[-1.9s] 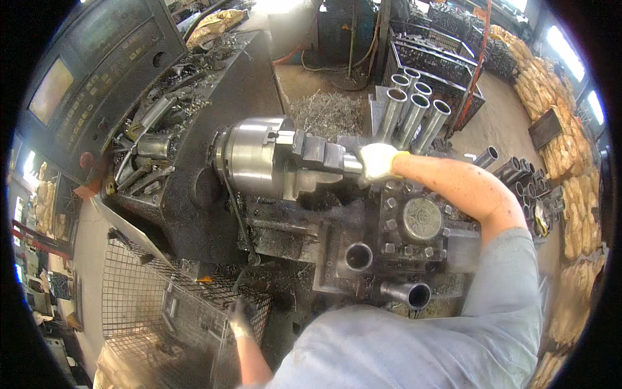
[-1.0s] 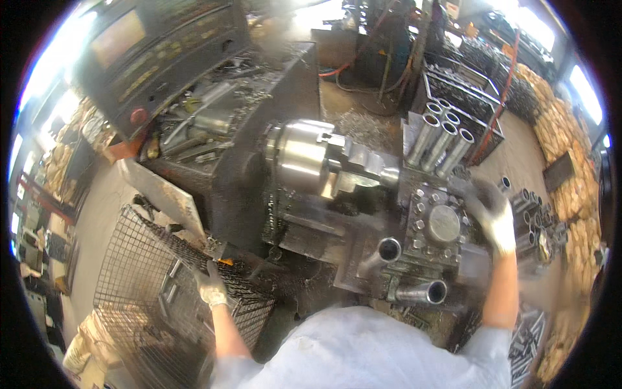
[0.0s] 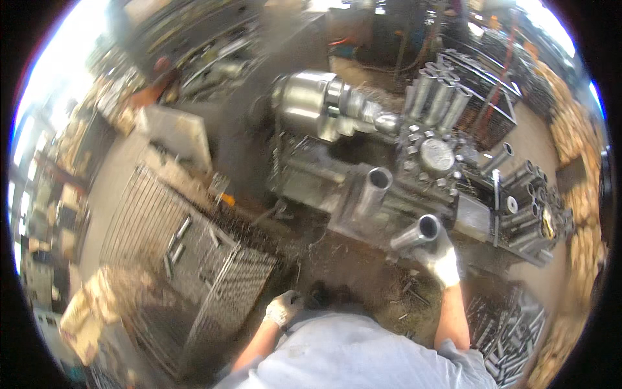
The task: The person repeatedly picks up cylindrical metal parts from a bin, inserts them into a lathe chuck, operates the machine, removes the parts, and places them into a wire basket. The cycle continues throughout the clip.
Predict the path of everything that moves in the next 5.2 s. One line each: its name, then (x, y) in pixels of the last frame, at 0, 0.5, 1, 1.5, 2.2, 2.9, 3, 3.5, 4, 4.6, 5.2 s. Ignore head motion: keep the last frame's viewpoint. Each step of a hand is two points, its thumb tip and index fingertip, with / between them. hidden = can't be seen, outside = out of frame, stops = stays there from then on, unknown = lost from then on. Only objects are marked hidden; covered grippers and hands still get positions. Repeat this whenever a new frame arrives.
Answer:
machined steel tube: (416, 234) (256, 323) outside outside stops
left hand: (304, 299)/(298, 296) (270, 374)/(268, 372) outside outside outside unknown
right hand: (415, 251)/(429, 225) (272, 321)/(277, 306) outside outside outside outside unknown

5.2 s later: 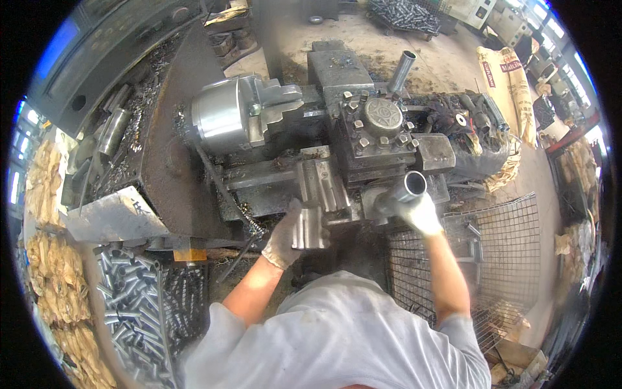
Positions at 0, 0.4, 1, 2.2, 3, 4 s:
machined steel tube: (402, 193) (283, 214) (300, 124) (310, 92) (307, 100) (304, 102)
left hand: (290, 202)/(319, 207) (270, 190)/(289, 195) (320, 148)/(322, 144) (189, 269)/(198, 264) (257, 219)/(254, 216) (204, 275)/(214, 265)
right hand: (393, 213)/(401, 195) (327, 204)/(336, 182) (319, 164)/(310, 113) (315, 113)/(309, 96) (321, 121)/(325, 109) (320, 121)/(321, 110)

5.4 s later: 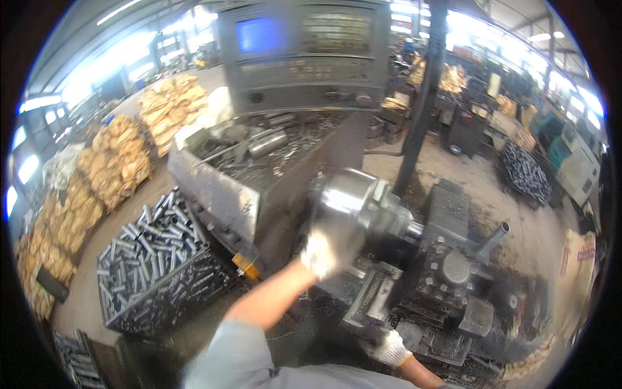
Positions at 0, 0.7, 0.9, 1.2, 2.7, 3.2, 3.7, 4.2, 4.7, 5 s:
right hand: (359, 343)/(356, 332) outside unknown

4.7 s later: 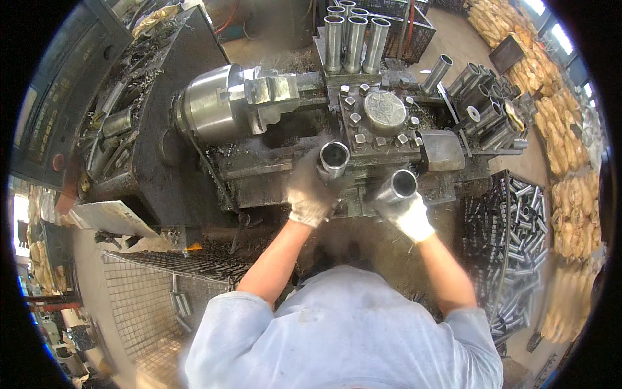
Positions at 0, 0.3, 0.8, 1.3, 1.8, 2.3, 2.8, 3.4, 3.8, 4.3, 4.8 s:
machined steel tube: (395, 192) (393, 191) (393, 191) (393, 191) (393, 191) (393, 191) (393, 191) (393, 191) (393, 194) (313, 325) outside
machined steel tube: (330, 163) (291, 167) (271, 194) (302, 67) (307, 90) (310, 87) (308, 89) (308, 89) (308, 89) (308, 89) hidden
left hand: (347, 185)/(319, 152) (274, 156)/(272, 151) (229, 187)/(260, 168) (238, 106)/(226, 67) (260, 173)/(249, 155) (185, 263)/(194, 265) (160, 246)/(141, 252) (94, 125)/(73, 119) (308, 298)/(301, 295) (339, 362)/(339, 362) (396, 357)/(399, 354)
right hand: (382, 205)/(391, 189) (331, 237)/(330, 219) (287, 213)/(298, 192) (345, 75)/(329, 51) (319, 111)/(321, 96) (310, 104)/(303, 88) (427, 88)/(427, 72) (449, 208)/(452, 195) (401, 200)/(399, 169) (317, 314)/(316, 304) outside

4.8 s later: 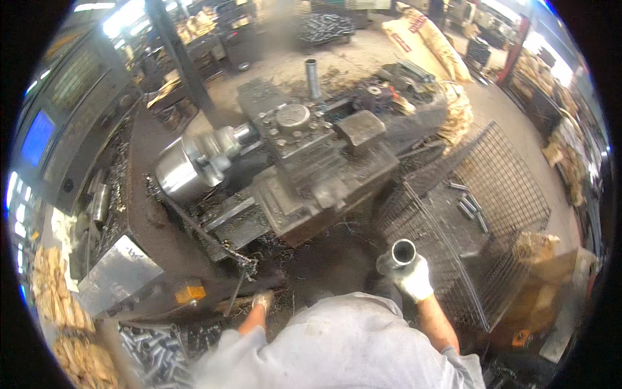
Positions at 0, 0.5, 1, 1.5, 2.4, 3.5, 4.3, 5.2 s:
machined steel tube: (398, 257) (335, 176) (334, 170) (334, 170) (334, 170) (334, 170) (267, 233) (253, 118)
machined steel tube: (242, 133) (242, 133) (242, 133) (242, 133) (234, 134) (301, 211) hidden hidden
left hand: (273, 295)/(269, 295) (216, 335)/(212, 342) (198, 322)/(196, 324) (293, 341)/(290, 344) (205, 196)/(176, 185) (257, 217)/(277, 210) (253, 218)/(271, 216) (229, 259)/(229, 255)
right hand: (381, 265)/(392, 255) (336, 195)/(331, 173) (250, 132)/(248, 123) (284, 73)/(289, 67) (252, 147)/(255, 144) (332, 244)/(332, 226) (297, 223)/(285, 196) (268, 109)/(258, 104)

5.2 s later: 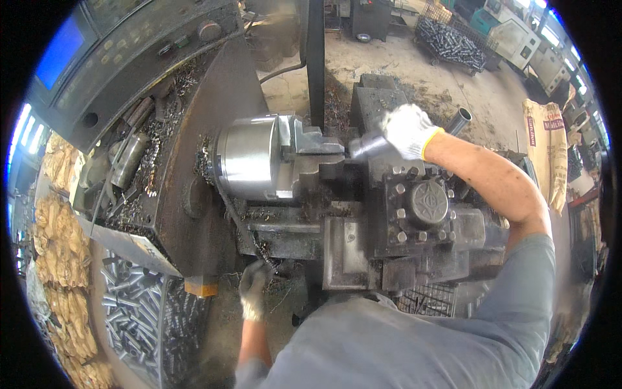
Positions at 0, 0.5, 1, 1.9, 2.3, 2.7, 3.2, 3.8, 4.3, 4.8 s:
machined steel tube: (374, 145) (358, 157) (349, 160) (349, 160) hidden hidden hidden hidden hidden hidden
left hand: (259, 272)/(261, 263) (195, 297)/(202, 296) (193, 299)/(184, 298) (246, 185)/(226, 181) outside outside outside outside outside outside
right hand: (397, 145)/(388, 129) (378, 174)/(382, 162) (407, 192)/(403, 163) (367, 293)/(358, 280) (290, 331)/(282, 325) (252, 369)/(247, 364) outside outside outside unknown

